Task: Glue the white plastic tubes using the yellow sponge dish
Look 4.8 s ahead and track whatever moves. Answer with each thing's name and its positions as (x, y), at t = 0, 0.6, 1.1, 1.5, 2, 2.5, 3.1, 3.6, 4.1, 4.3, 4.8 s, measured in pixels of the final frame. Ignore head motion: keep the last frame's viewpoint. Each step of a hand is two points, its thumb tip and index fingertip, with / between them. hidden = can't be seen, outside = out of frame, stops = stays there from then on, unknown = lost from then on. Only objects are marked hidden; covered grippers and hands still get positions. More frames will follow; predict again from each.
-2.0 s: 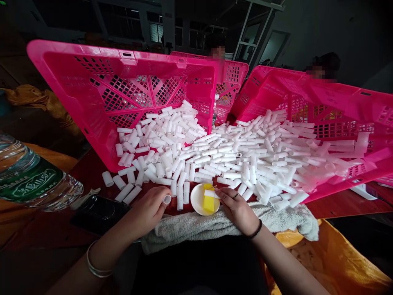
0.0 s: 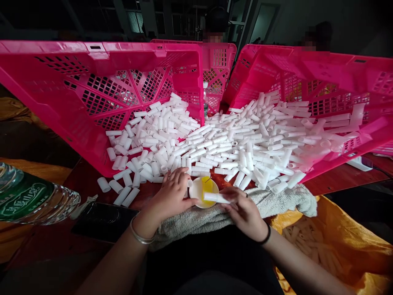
thin dark pin: hidden (209, 180) (209, 180) (209, 181) (208, 182) (207, 183) (214, 177) (223, 191) (213, 186) (207, 189) (208, 183)
short white plastic tube: (189, 183) (236, 262) hidden hidden hidden hidden hidden hidden hidden hidden hidden
long white plastic tube: (217, 198) (247, 271) hidden hidden hidden hidden hidden hidden hidden hidden hidden
left hand: (198, 200)/(194, 183) (248, 259)/(246, 280) (199, 206)/(194, 175) (205, 209)/(198, 177) (202, 209)/(195, 178) (203, 209)/(194, 177) (201, 208)/(196, 178) (201, 206)/(196, 177) (203, 208)/(195, 177) stops
right hand: (226, 204)/(222, 201) (237, 244)/(248, 263) (274, 223)/(271, 208) (204, 182)/(204, 183) (210, 178)/(208, 182) (210, 181)/(209, 184) (216, 177)/(215, 181) (229, 186)/(227, 192) (222, 186)/(221, 192) (216, 186)/(215, 193) (215, 181)/(214, 186)

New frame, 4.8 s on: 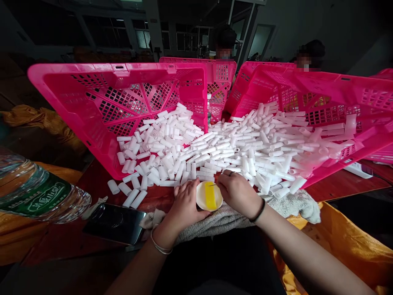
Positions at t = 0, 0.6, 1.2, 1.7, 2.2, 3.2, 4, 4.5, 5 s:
short white plastic tube: hidden (147, 195) (168, 208) (199, 193) (199, 194) (198, 195) (205, 195) (236, 238) hidden
long white plastic tube: hidden (185, 200) (230, 195) (213, 189) (213, 189) (215, 190) (227, 194) (249, 235) hidden
left hand: (210, 213)/(202, 180) (146, 199)/(145, 197) (175, 209)/(174, 206) (208, 216)/(203, 186) (208, 214)/(204, 188) (208, 215)/(201, 191) (204, 199)/(208, 192) (243, 238)/(243, 247) (176, 191)/(178, 188)
right hand: (221, 184)/(219, 189) (187, 194)/(188, 196) (237, 202)/(225, 193) (221, 194)/(214, 189) (221, 192)/(216, 189) (221, 192)/(218, 189) (234, 200)/(231, 191) (249, 222)/(250, 236) (284, 234)/(275, 228)

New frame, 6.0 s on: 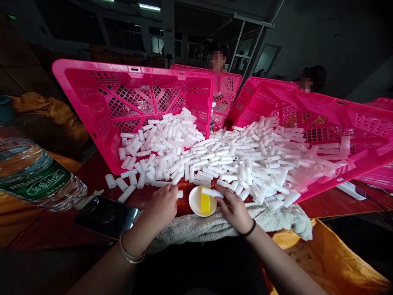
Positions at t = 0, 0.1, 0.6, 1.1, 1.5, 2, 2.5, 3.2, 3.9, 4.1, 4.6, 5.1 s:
short white plastic tube: (178, 194) (184, 194) (194, 195) (195, 194) (200, 203) hidden hidden hidden hidden hidden hidden hidden
long white plastic tube: (212, 193) (209, 196) (210, 197) (208, 197) (211, 204) hidden hidden hidden hidden hidden hidden hidden
short white plastic tube: hidden hidden hidden hidden hidden hidden (168, 192) (196, 196) (195, 196) (195, 196) (203, 205) (236, 275)
long white plastic tube: hidden hidden hidden hidden hidden hidden (228, 189) (210, 198) (210, 200) (218, 197) (222, 206) (253, 271)
left hand: (173, 201)/(179, 197) (187, 203)/(187, 190) (201, 219)/(198, 188) (201, 216)/(199, 190) (201, 208)/(203, 203) (171, 191)/(175, 183) (165, 195)/(172, 188) (202, 221)/(201, 189) (201, 211)/(199, 191) (194, 200)/(197, 194) (197, 205)/(206, 200) (235, 269)/(238, 260)
right hand: (218, 200)/(213, 187) (216, 201)/(210, 194) (215, 199)/(211, 195) (217, 203)/(213, 201) (218, 204)/(218, 206) (268, 233)/(265, 225) (227, 190)/(229, 191) (217, 204)/(212, 199) (219, 208)/(215, 206) (222, 204)/(220, 198) (232, 206)/(226, 204) (263, 260)/(265, 274)

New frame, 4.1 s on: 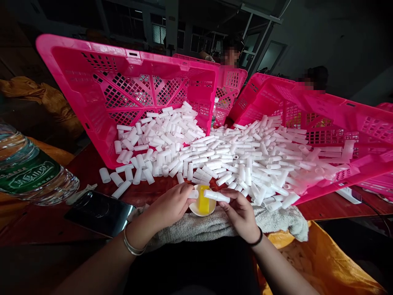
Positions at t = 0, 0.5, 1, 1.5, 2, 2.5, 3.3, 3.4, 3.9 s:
short white plastic tube: (193, 194) (202, 205) (235, 279) hidden hidden hidden hidden hidden hidden
long white plastic tube: (217, 197) (222, 206) (251, 276) hidden hidden hidden hidden hidden hidden
short white plastic tube: hidden hidden hidden (180, 189) (190, 193) (192, 193) (197, 200) (202, 207) hidden
long white plastic tube: hidden hidden hidden (219, 177) (209, 199) (209, 201) (217, 203) (218, 208) hidden
left hand: (192, 198)/(196, 193) (195, 205)/(205, 200) (234, 275)/(236, 264) (177, 189)/(183, 188) (198, 218)/(196, 188) (199, 218)/(198, 186) (193, 202)/(199, 195) (201, 211)/(204, 205) (175, 176)/(179, 165)
right hand: (221, 204)/(220, 197) (233, 208)/(225, 204) (263, 265)/(264, 279) (222, 181)/(220, 179) (214, 204)/(208, 200) (216, 203)/(212, 197) (220, 208)/(218, 201) (220, 210)/(217, 210) (258, 224)/(258, 225)

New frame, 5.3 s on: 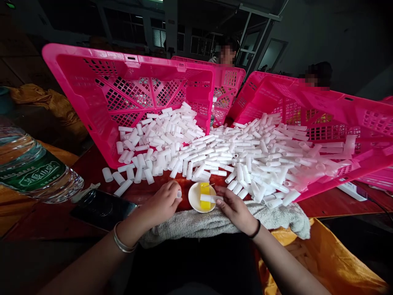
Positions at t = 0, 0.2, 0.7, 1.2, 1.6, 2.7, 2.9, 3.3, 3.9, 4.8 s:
short white plastic tube: (178, 194) (190, 192) (188, 196) (211, 229) hidden hidden hidden hidden hidden hidden
long white plastic tube: (211, 198) (209, 199) (216, 197) (222, 226) hidden hidden hidden hidden hidden hidden
short white plastic tube: hidden hidden hidden hidden hidden (177, 183) (181, 186) (189, 190) (188, 190) (197, 200)
long white plastic tube: hidden hidden hidden hidden hidden (208, 188) (205, 188) (206, 194) (207, 198) (215, 202)
left hand: (179, 200)/(183, 193) (196, 209)/(195, 190) (190, 200)/(194, 194) (221, 233)/(222, 247) (173, 167)/(176, 161) (179, 189)/(181, 182) (184, 191)/(185, 184) (196, 215)/(194, 183) (196, 215)/(195, 184) (192, 201)/(198, 196)
right hand: (218, 202)/(213, 193) (218, 204)/(213, 199) (222, 203)/(221, 200) (222, 213)/(226, 229) (261, 215)/(258, 207) (217, 194)/(209, 183) (213, 193)/(205, 188) (209, 197)/(207, 195) (212, 201)/(210, 200) (223, 202)/(220, 201)

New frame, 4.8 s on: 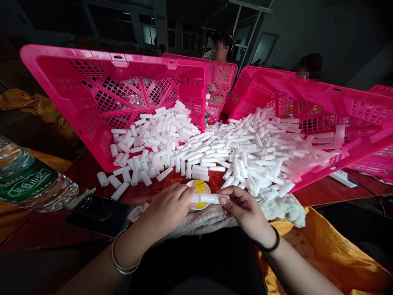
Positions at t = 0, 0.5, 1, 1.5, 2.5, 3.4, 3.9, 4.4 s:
short white plastic tube: (194, 198) (232, 258) hidden hidden hidden hidden hidden hidden
long white plastic tube: (212, 199) (247, 256) hidden hidden hidden hidden hidden hidden
short white plastic tube: hidden hidden hidden (144, 183) (175, 196) (187, 191) (186, 193) (210, 231)
long white plastic tube: hidden hidden hidden (214, 189) (204, 194) (201, 199) (206, 197) (218, 229)
left hand: (189, 200)/(195, 194) (223, 242)/(221, 225) (175, 180)/(174, 174) (147, 183)/(142, 176) (176, 200)/(180, 194) (195, 213)/(192, 183) (191, 203)/(190, 189) (221, 240)/(218, 247)
right hand: (219, 199)/(217, 198) (258, 248)/(263, 258) (191, 196)/(187, 186) (222, 195)/(215, 182) (210, 195)/(205, 189) (210, 204)/(205, 201) (214, 203)/(211, 200) (219, 220)/(218, 232)

